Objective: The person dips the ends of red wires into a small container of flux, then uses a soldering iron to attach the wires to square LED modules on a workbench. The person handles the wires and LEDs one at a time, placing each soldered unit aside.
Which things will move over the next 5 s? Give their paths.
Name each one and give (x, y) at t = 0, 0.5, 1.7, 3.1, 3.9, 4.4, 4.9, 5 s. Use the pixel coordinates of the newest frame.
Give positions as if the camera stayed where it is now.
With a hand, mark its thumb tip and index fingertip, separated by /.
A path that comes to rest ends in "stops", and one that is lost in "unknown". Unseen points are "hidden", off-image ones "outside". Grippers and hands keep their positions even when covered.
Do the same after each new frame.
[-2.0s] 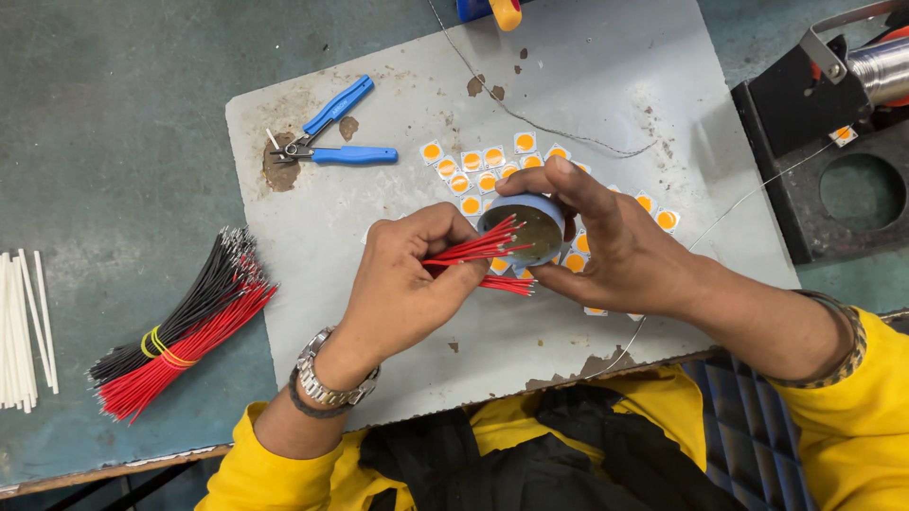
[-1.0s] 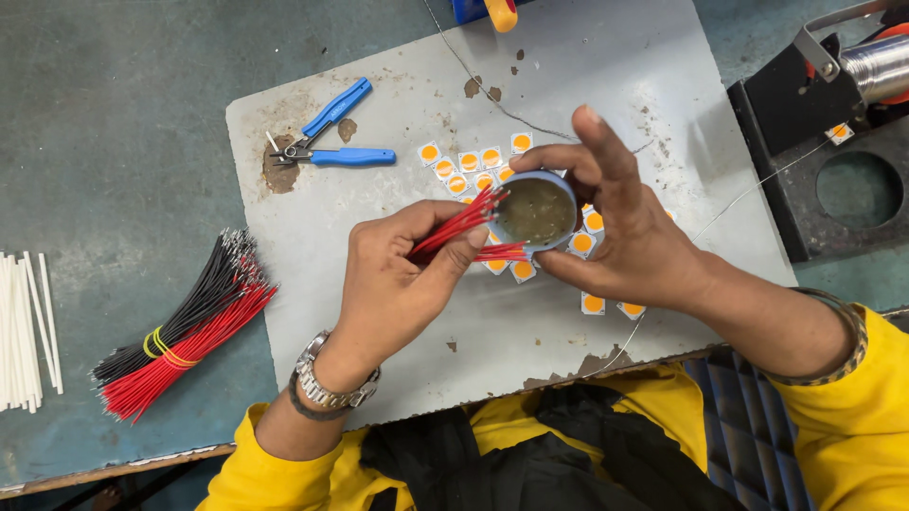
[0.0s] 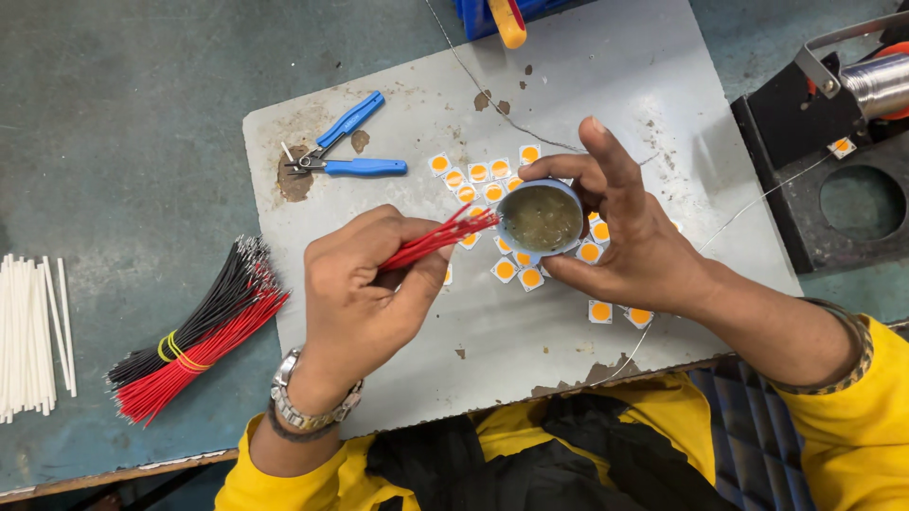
small bunch of red wires: (426, 246) (456, 254) stops
small blue flux container: (540, 219) (532, 234) (529, 247) (530, 245) (530, 238) stops
left hand: (443, 252)/(444, 240) (462, 267)/(449, 272) (471, 270)/(450, 277) (469, 268)/(452, 273) (473, 272)/(449, 276) (465, 271)/(450, 273) (478, 267)/(465, 263) (478, 269)/(464, 266)
right hand: (546, 261)/(593, 126) (541, 276)/(579, 164) (536, 283)/(567, 188) (535, 284)/(574, 184) (536, 281)/(575, 179) (537, 281)/(580, 174) stops

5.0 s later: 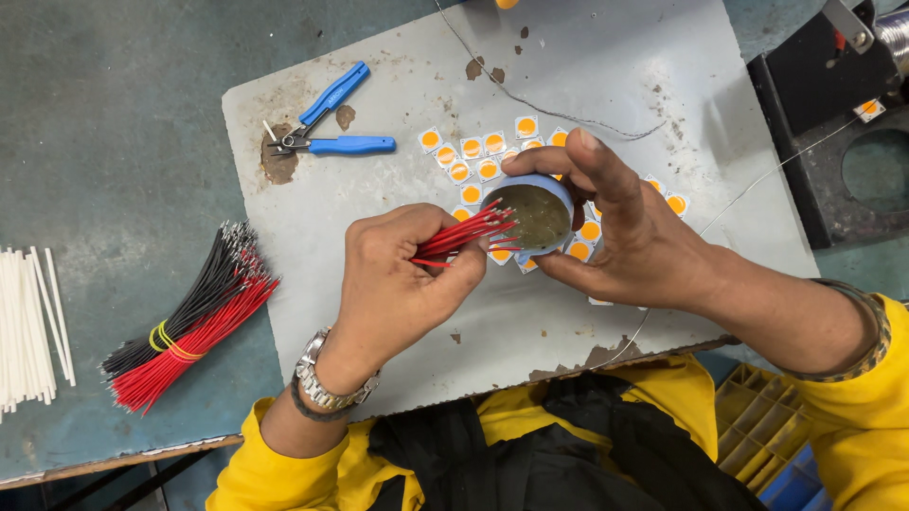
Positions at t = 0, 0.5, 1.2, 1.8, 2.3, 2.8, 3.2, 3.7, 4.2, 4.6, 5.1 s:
small bunch of red wires: (454, 237) (454, 233) (462, 235) (459, 243) (281, 248) (270, 129) (300, 172) (416, 216) (419, 332) (430, 332) (431, 346)
small blue flux container: (528, 214) (529, 216) (526, 223) (526, 221) (562, 143) (682, 27) (661, 55) stops
square LED module: hidden hidden hidden hidden (400, 291) (400, 291) (400, 291) (400, 291) (521, 322) (518, 331) (527, 338)
left hand: (473, 249)/(459, 246) (476, 243)/(463, 232) (479, 247)/(465, 229) (473, 254)/(457, 246) (322, 219)/(300, 216) (281, 143)/(270, 119) (358, 127)/(351, 135) (444, 212)/(449, 185) (477, 353)/(486, 322) (499, 381)/(483, 354) (487, 381)/(476, 369)
right hand: (536, 258)/(581, 147) (536, 260)/(578, 146) (535, 262)/(569, 154) (531, 262)/(574, 152) (562, 191)/(652, 36) (662, 57)/outside (397, 300)/(360, 247) (575, 291)/(566, 269) (549, 324)/(536, 308) (540, 336)/(544, 314) (549, 344)/(550, 319)

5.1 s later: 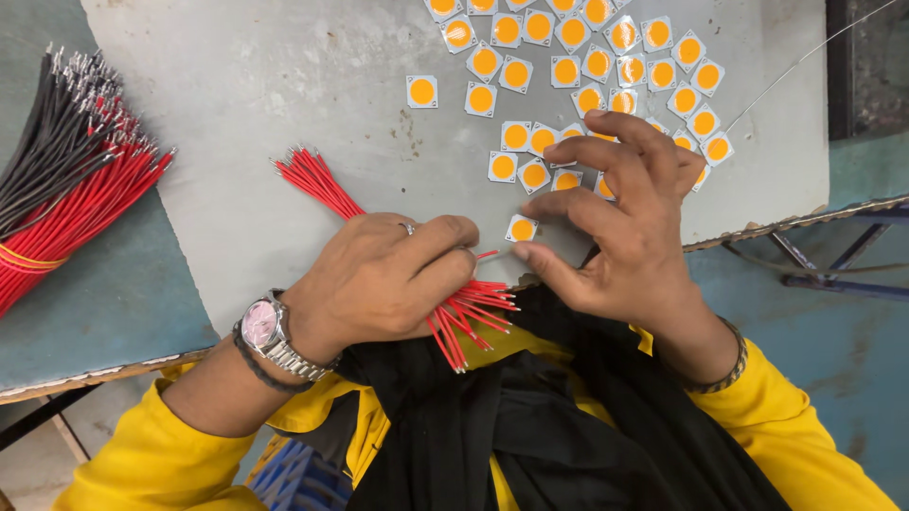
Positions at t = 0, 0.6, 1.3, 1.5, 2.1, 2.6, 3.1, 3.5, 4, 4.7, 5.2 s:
small bunch of red wires: (395, 244) (409, 248) (379, 229) (381, 227) (394, 229) (410, 225) (409, 227) (402, 230) (412, 228) (415, 227) (415, 235)
blue soldering iron: hidden hidden hidden hidden outside (900, 159) outside outside outside (865, 234) (744, 267)
square LED module: (521, 230) (520, 228) (502, 226) (508, 225) (520, 225) stops
left hand: (461, 283)/(450, 269) (482, 271)/(459, 266) (443, 265)/(446, 247) (460, 266)/(457, 239) (464, 264)/(473, 236) (484, 250)/(489, 228) (466, 260)/(491, 222) (465, 272)/(475, 235) (465, 266)/(480, 234) (484, 245)/(484, 228) (481, 256)/(475, 248)
right hand: (528, 242)/(534, 213) (531, 244)/(528, 213) outside unknown

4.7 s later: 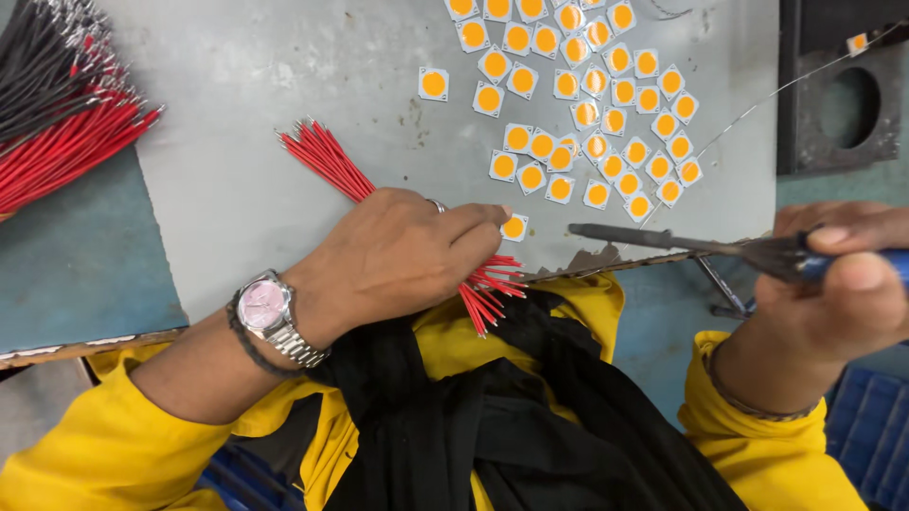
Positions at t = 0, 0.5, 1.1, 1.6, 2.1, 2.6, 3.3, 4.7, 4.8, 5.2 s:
small bunch of red wires: (401, 224) (399, 232) (400, 235) (402, 236) (404, 236) (395, 237) (392, 238) (359, 201) (360, 208) (368, 228)
blue soldering iron: (802, 260) (712, 279) (699, 313) (696, 316) (712, 313) hidden hidden (585, 181) (564, 184) (555, 195)
square LED module: (513, 227) (512, 227) (512, 227) (513, 227) (513, 228) (512, 230) (512, 233) outside stops
square LED module: (503, 166) (503, 166) (503, 166) (503, 166) (503, 166) (503, 166) (503, 166) (505, 218) stops
left hand: (468, 248)/(470, 231) (464, 259)/(459, 249) (461, 266)/(452, 259) (465, 267)/(454, 261) (466, 270)/(457, 260) (458, 270)/(451, 263) (459, 264)/(452, 258) (430, 233)/(444, 203) (443, 248)/(450, 219) (447, 273)/(459, 246)
right hand: (845, 242)/(814, 235) (684, 282)/(699, 256) (647, 298)/(661, 285) (663, 310)/(668, 287) (690, 301)/(700, 285) (848, 159)/(843, 148) (843, 65)/(856, 51) (515, 229)/(562, 183) (502, 234)/(543, 192) (502, 240)/(537, 200)

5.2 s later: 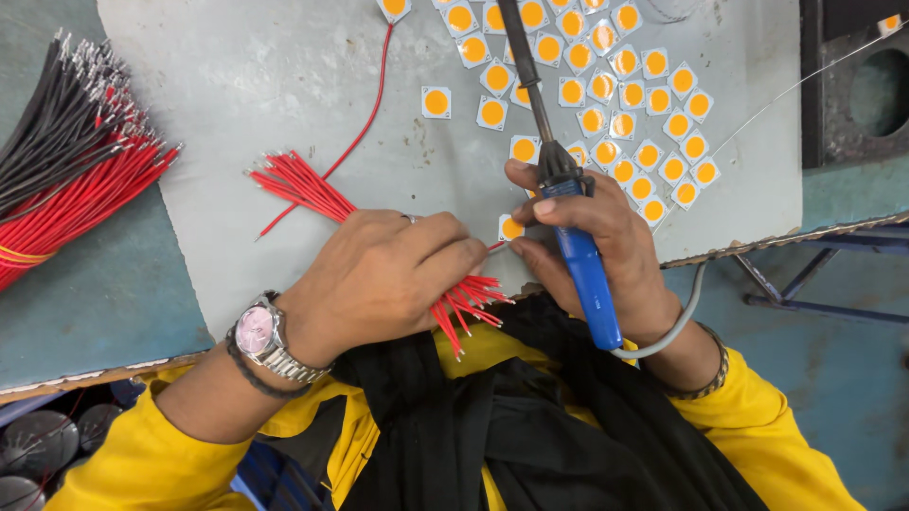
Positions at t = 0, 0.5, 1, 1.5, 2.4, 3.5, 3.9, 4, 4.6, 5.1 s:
small bunch of red wires: (381, 241) (385, 240) (392, 241) (397, 237) (401, 237) (393, 231) (363, 205) (367, 208) (374, 225) (381, 231)
blue soldering iron: (565, 199) (565, 198) (766, 244) (713, 292) (700, 296) (765, 264) (598, 179) (581, 183) (570, 186) (561, 199)
square LED module: (393, 6) (393, 6) (393, 6) (393, 6) (393, 6) (393, 6) (393, 6) (411, 22) (487, 108) (487, 108)
square LED module: (511, 227) (507, 230) (510, 228) (511, 226) (510, 223) (505, 223) (486, 120) (486, 114) (505, 176) (512, 190)
square LED module: (538, 185) (538, 185) (538, 185) (538, 185) (538, 185) (538, 185) (533, 182) (515, 202) (509, 222) (503, 225)
left hand: (461, 281)/(471, 254) (466, 264)/(459, 250) (457, 266)/(452, 259) (466, 263)/(458, 254) (470, 260)/(460, 257) (463, 261)/(457, 254) (426, 220)/(452, 187) (433, 225)/(453, 187) (460, 262)/(470, 235) (458, 276)/(461, 247)
right hand: (515, 244)/(546, 207) (516, 245)/(542, 206) (778, 304)/(777, 235) (699, 283)/(706, 264) (686, 288)/(697, 261) (779, 260)/(782, 220) (574, 201)/(575, 183) (557, 205)/(559, 185) (514, 240)/(551, 193) (515, 238)/(542, 210)

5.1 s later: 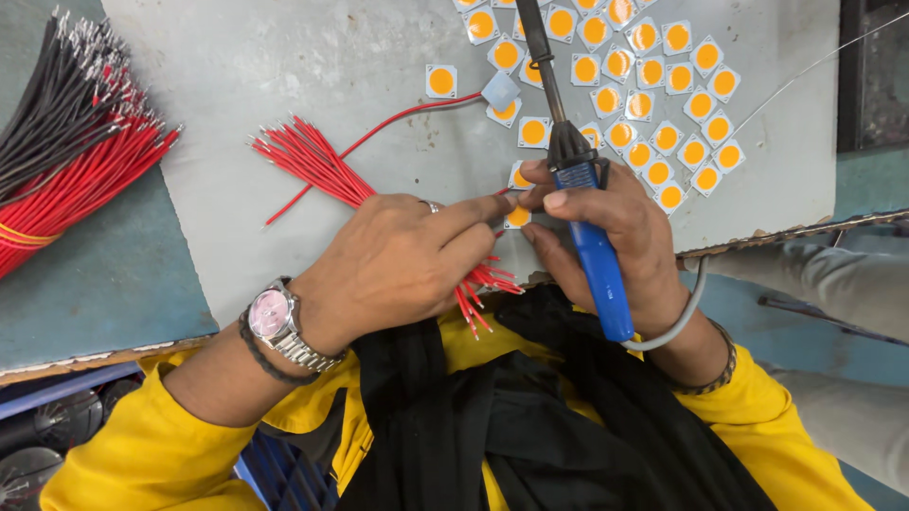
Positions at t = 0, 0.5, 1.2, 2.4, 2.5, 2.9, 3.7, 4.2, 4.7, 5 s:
small bunch of red wires: (391, 220) (399, 210) (402, 207) (403, 209) (404, 208) (403, 208) (404, 208) (404, 208) (355, 205) (325, 176)
blue soldering iron: (578, 187) (757, 245) (737, 279) (750, 280) (752, 279) (734, 282) (735, 287) (739, 284) (755, 164) (576, 127)
square LED module: (523, 175) (523, 175) (523, 175) (523, 175) (523, 175) (523, 175) (523, 175) (523, 175) (484, 157) (405, 55)
square LED module: (517, 214) (524, 212) (530, 207) (530, 209) (529, 209) (530, 209) (529, 210) (530, 210) (488, 187) (458, 103)
square LED module: (583, 181) (583, 181) (583, 181) (583, 181) (583, 181) (583, 181) (583, 181) (583, 181) (583, 181) (524, 156)
left hand: (469, 266)/(473, 237) (476, 242)/(475, 229) (488, 240)/(482, 228) (489, 237)/(485, 227) (488, 237)/(485, 226) (488, 238)/(484, 228) (489, 238)/(487, 227) (490, 238)/(486, 231) (435, 228)/(450, 206) (400, 174)/(407, 128)
right hand: (529, 228)/(558, 198) (791, 280)/(795, 207) (720, 256)/(740, 246) (740, 257)/(758, 238) (742, 253)/(763, 238) (703, 260)/(722, 250) (700, 260)/(723, 246) (719, 264)/(739, 251) (713, 205)/(732, 155) (569, 161)/(562, 136)

